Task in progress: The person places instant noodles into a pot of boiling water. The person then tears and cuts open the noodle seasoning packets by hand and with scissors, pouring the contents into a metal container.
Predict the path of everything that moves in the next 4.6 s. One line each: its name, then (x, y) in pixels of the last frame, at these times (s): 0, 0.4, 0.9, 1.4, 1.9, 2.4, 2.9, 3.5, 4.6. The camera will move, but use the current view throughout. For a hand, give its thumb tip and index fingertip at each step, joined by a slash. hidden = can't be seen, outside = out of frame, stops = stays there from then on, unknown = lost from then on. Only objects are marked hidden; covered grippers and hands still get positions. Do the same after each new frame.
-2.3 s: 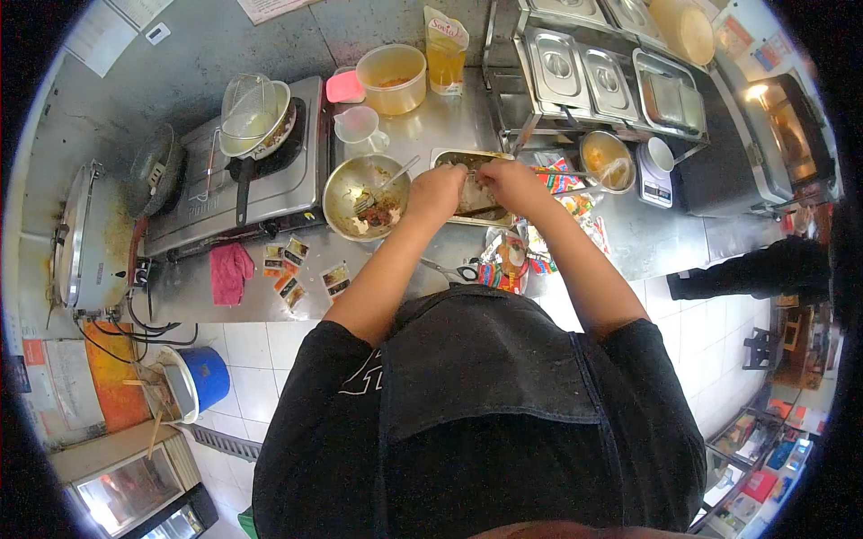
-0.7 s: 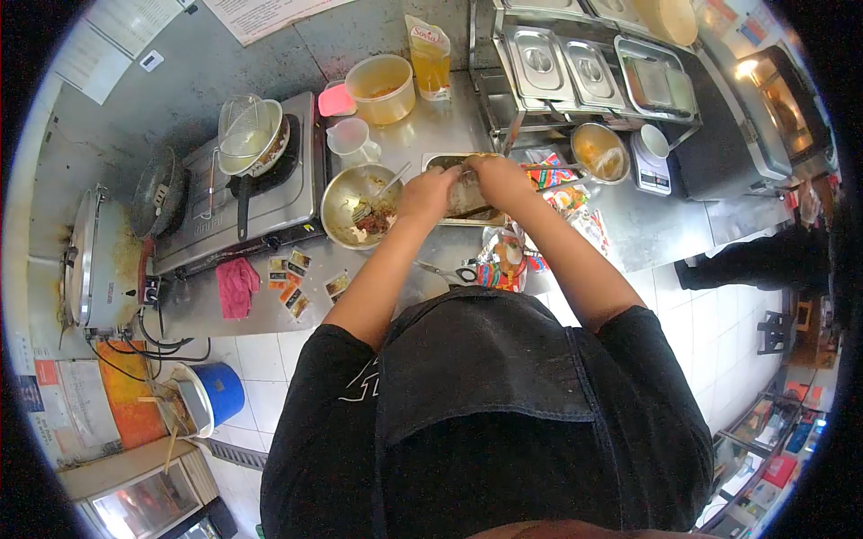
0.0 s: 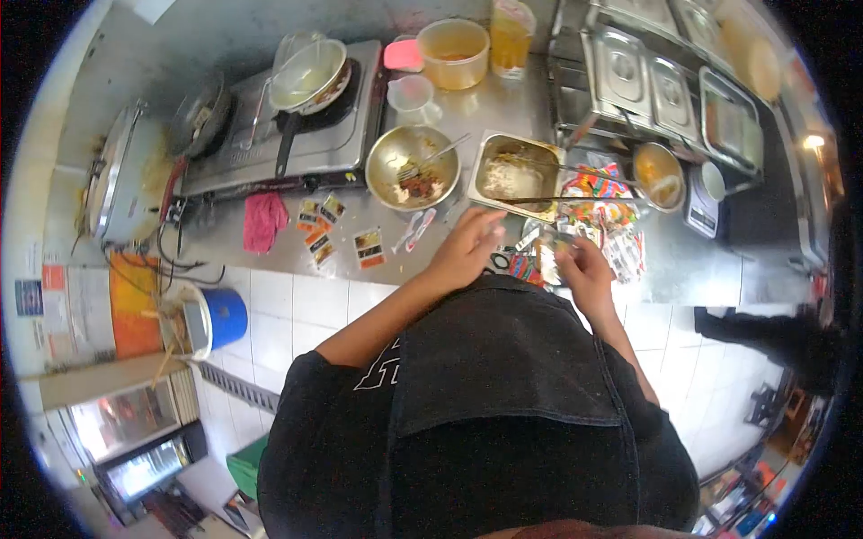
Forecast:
black-handled scissors: (496, 261) (496, 261) (474, 255) (472, 236) (488, 240) (468, 250) (417, 231) (427, 186) (498, 135)
orange and black sauce sachet: (368, 248) (368, 248) (338, 236) (308, 228) (332, 224) (294, 220) (330, 218) (370, 202) (461, 175)
small silvery seasoning powder packet: (561, 248) (612, 242) hidden hidden hidden hidden hidden hidden hidden
left hand: (496, 229)/(499, 217) (366, 244)/(353, 231) (358, 245)/(353, 237) (325, 223)/(336, 219) (347, 231)/(357, 218) (317, 236)/(335, 209) (349, 216)/(367, 220) (392, 207)/(407, 209) (454, 188)/(470, 185)
right hand: (560, 254)/(568, 246) (603, 246)/(616, 225) (496, 275)/(498, 252) (485, 264)/(491, 247) (503, 247)/(503, 234) (485, 264)/(491, 250) (400, 227)/(417, 220) (420, 219)/(438, 195) (512, 182)/(527, 138)

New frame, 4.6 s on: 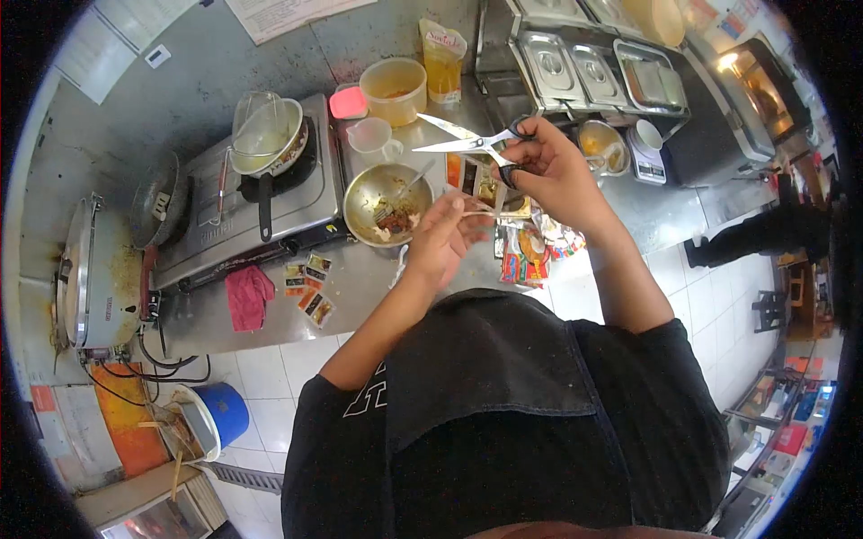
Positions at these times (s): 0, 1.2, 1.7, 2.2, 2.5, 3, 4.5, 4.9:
black-handled scissors: (483, 143) (515, 205) (517, 215) (516, 221) (501, 223) (482, 263) (467, 259) (467, 259)
orange and black sauce sachet: (472, 179) (444, 183) (455, 187) (459, 199) (452, 205) (412, 232) (486, 170) (480, 166)
left hand: (454, 201)/(466, 195) (432, 198)/(439, 189) (438, 205)/(442, 199) (446, 212)/(448, 207) (442, 222)/(445, 217) (410, 255)/(417, 245) (474, 168)/(478, 166) (474, 161)/(476, 161)
right hand: (508, 178)/(509, 138) (534, 244)/(567, 237) (526, 247)/(564, 238) (522, 250)/(561, 244) (502, 252)/(543, 249) (482, 281)/(521, 281) (498, 175)/(496, 173) (490, 174)/(488, 169)

